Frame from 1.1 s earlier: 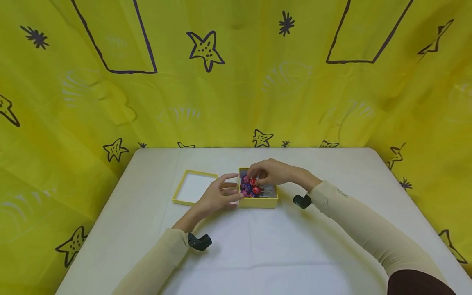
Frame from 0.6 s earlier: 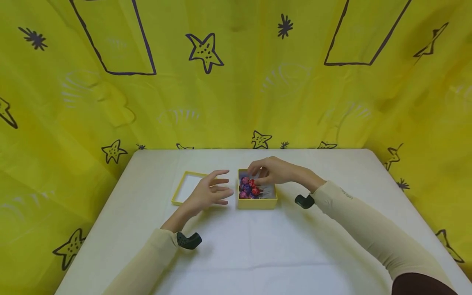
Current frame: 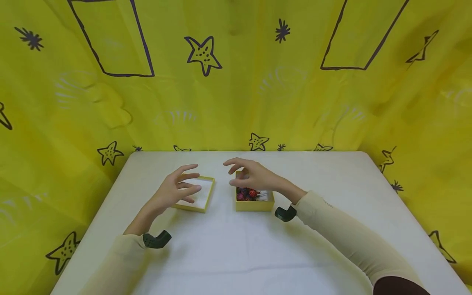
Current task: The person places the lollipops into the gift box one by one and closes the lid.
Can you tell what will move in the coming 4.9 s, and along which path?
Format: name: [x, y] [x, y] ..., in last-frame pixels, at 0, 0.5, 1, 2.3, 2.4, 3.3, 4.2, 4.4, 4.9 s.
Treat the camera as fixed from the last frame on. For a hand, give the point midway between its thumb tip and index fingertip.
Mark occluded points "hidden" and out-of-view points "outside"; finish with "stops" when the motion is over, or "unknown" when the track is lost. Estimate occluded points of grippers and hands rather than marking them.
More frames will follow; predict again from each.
yellow gift box lid: [193, 193] [193, 193] [193, 193] [191, 195] [191, 194] [203, 167] [211, 161] [211, 158] [218, 160]
left hand: [203, 177] [180, 178] [176, 182] [178, 190] [177, 189] [187, 164] [194, 159] [195, 156] [201, 162]
right hand: [230, 175] [209, 182] [208, 188] [211, 191] [211, 191] [224, 161] [232, 155] [232, 153] [239, 156]

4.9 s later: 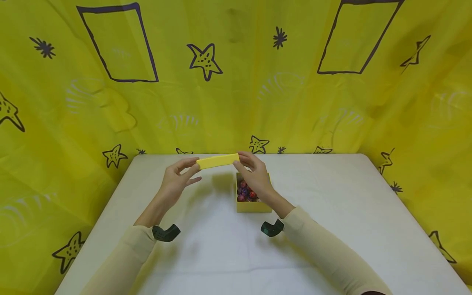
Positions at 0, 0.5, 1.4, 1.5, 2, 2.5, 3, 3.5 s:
yellow gift box lid: [218, 161] [227, 166] [247, 180] [249, 181] [253, 185] stops
left hand: [202, 163] [212, 173] [231, 187] [233, 188] [239, 190] [241, 192] stops
right hand: [239, 157] [249, 165] [269, 183] [270, 184] [274, 190] stops

